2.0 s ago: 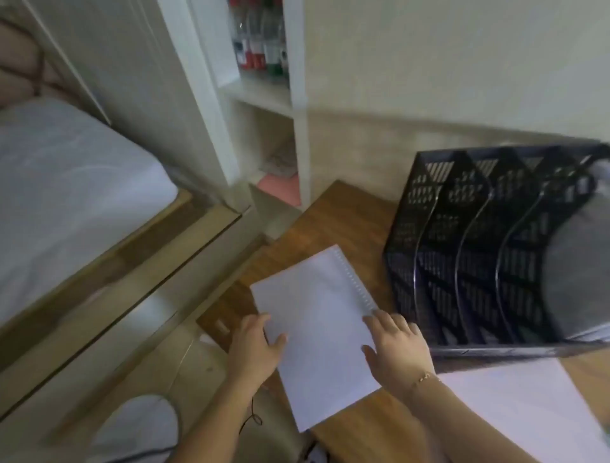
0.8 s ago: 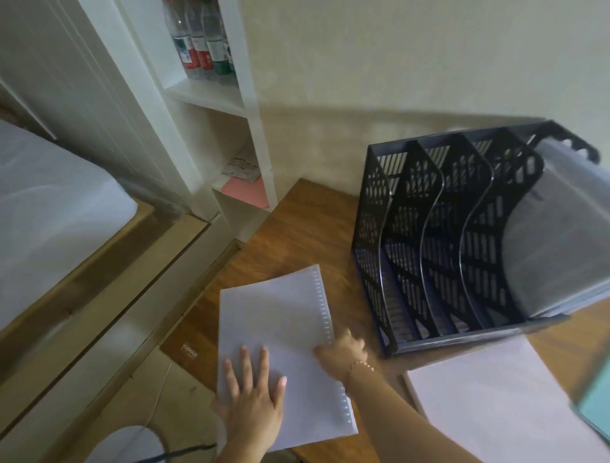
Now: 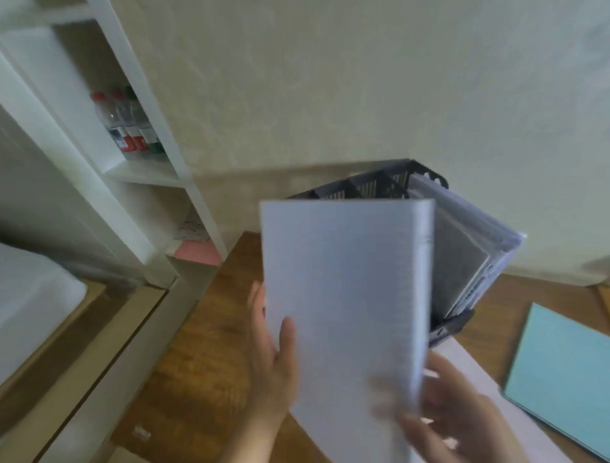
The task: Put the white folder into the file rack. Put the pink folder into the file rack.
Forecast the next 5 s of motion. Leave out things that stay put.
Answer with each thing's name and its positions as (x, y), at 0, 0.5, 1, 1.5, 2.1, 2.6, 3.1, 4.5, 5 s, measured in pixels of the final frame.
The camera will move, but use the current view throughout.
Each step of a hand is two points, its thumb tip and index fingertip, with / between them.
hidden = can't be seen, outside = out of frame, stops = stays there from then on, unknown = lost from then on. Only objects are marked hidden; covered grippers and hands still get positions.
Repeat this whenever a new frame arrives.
white ring binder folder: (348, 320) (361, 260) (328, 260) (321, 291) (324, 297) (327, 279) stops
pink ring binder folder: (486, 391) (486, 391) (486, 391) (486, 391) (486, 391) (486, 391) outside (553, 409) (506, 369)
left hand: (295, 316)/(268, 279) (336, 212)/(325, 180) (305, 170)/(290, 156) (311, 207)/(297, 178) (314, 207)/(314, 202) (448, 406)/(458, 381) outside (530, 335)/(512, 325) (554, 351)/(521, 323)
right hand: (392, 449)/(397, 363) (386, 347)/(398, 298) (338, 331)/(350, 293) (326, 353)/(343, 311) (340, 381)/(344, 348) (458, 432)/(471, 402) outside outside unknown

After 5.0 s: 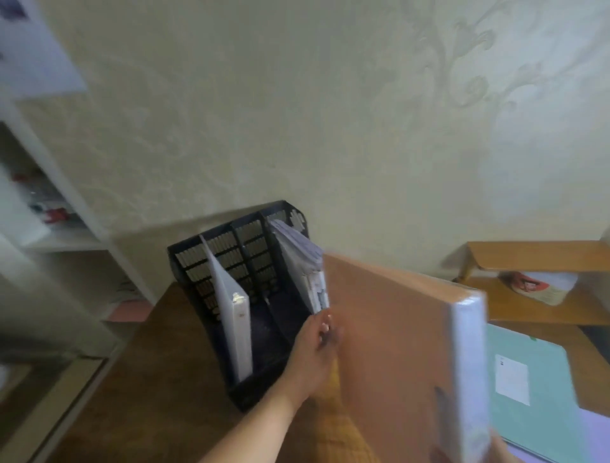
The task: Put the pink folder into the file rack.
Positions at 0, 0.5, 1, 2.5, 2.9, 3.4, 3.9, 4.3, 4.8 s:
white ring binder folder: (231, 310) (194, 297) (186, 302) (161, 318) stops
pink ring binder folder: (340, 352) (295, 325) (223, 274) (192, 312) (206, 311) (203, 311) (173, 279) (174, 271) (193, 280)
left hand: (349, 326)/(343, 311) (203, 356)/(213, 327) (198, 345)/(221, 335) (163, 222)/(141, 203) (148, 261)/(161, 249) (156, 327)/(138, 278) (174, 296)/(150, 275) (171, 286)/(153, 265) (192, 296)/(170, 279)

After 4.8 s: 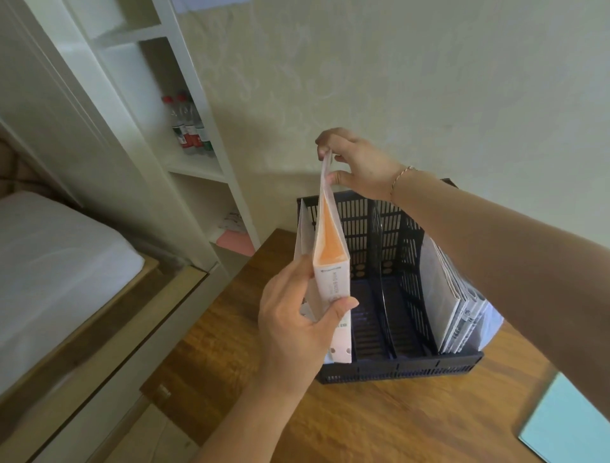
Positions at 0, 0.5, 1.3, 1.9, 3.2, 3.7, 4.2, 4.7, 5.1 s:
pink ring binder folder: (331, 256) (335, 255) (321, 253) (308, 248) (325, 256) (346, 271) (339, 271) (344, 277) (306, 265)
left hand: (354, 295)/(321, 258) (361, 292)/(322, 229) (340, 296)/(316, 236) (312, 258)/(293, 221) (320, 331)/(311, 291) (326, 330)/(316, 306) (321, 341)/(312, 315) (319, 339)/(314, 322) (295, 283)/(294, 246)
right hand: (325, 180)/(321, 159) (319, 184)/(320, 164) (327, 185)/(335, 169) (310, 186)/(324, 179) (325, 319)/(332, 311) (325, 335)/(338, 339) (320, 193)/(329, 204) (331, 202)/(350, 177) (266, 264)/(289, 254)

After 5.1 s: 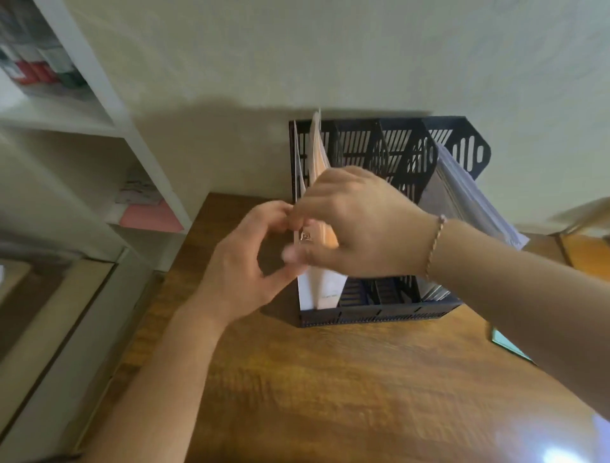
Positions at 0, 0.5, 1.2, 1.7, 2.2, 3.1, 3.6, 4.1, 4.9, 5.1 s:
pink ring binder folder: (325, 234) (323, 185) (326, 190) (327, 190) (345, 239) (327, 217) (327, 224) stops
left hand: (313, 260)/(296, 212) (318, 303)/(304, 231) (321, 322)/(300, 275) (320, 320)/(298, 278) (289, 217)/(291, 183) (322, 258)/(338, 186) (336, 261)/(350, 187) (336, 268)/(356, 191) (328, 245)/(320, 177) (391, 319)/(402, 309)
right hand: (283, 246)/(296, 223) (295, 250)/(291, 247) (305, 285)/(276, 254) (301, 288)/(274, 252) (394, 242)/(394, 226) (313, 298)/(328, 271) (323, 302)/(337, 268) (321, 308)/(334, 296) (335, 326)/(350, 290) (402, 353)/(410, 327)

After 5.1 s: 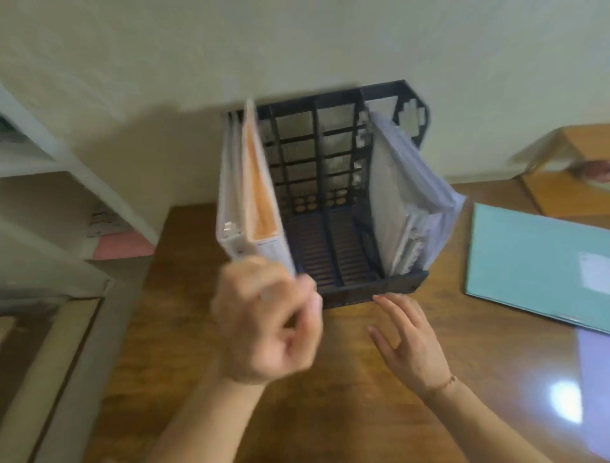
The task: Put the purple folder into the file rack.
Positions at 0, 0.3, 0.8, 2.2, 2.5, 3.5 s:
purple ring binder folder: (596, 391) (596, 391) outside hidden (283, 201) (300, 167)
left hand: (311, 293)/(311, 280) (524, 346)/(522, 326) outside (343, 214)/(336, 163) (303, 207)/(295, 177) (322, 198)/(308, 115)
right hand: (369, 325)/(375, 298) (549, 358)/(560, 338) outside unknown

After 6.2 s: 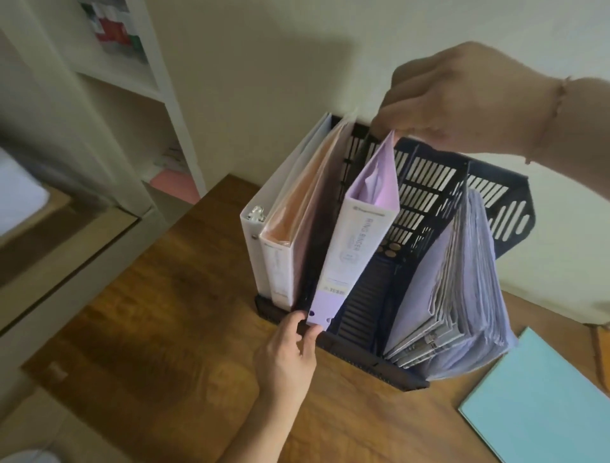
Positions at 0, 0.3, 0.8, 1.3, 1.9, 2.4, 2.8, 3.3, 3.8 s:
purple ring binder folder: (360, 224) (365, 235) (325, 223) (319, 216) (303, 220) (325, 216) (329, 223) (330, 230) (346, 234)
left hand: (324, 323)/(308, 318) (319, 321)/(313, 317) (326, 322)/(307, 314) (318, 322)/(307, 320) (324, 320)/(307, 319) (314, 317)/(297, 310) (315, 315)/(254, 273) (316, 318)/(266, 265) (322, 337)/(270, 294)

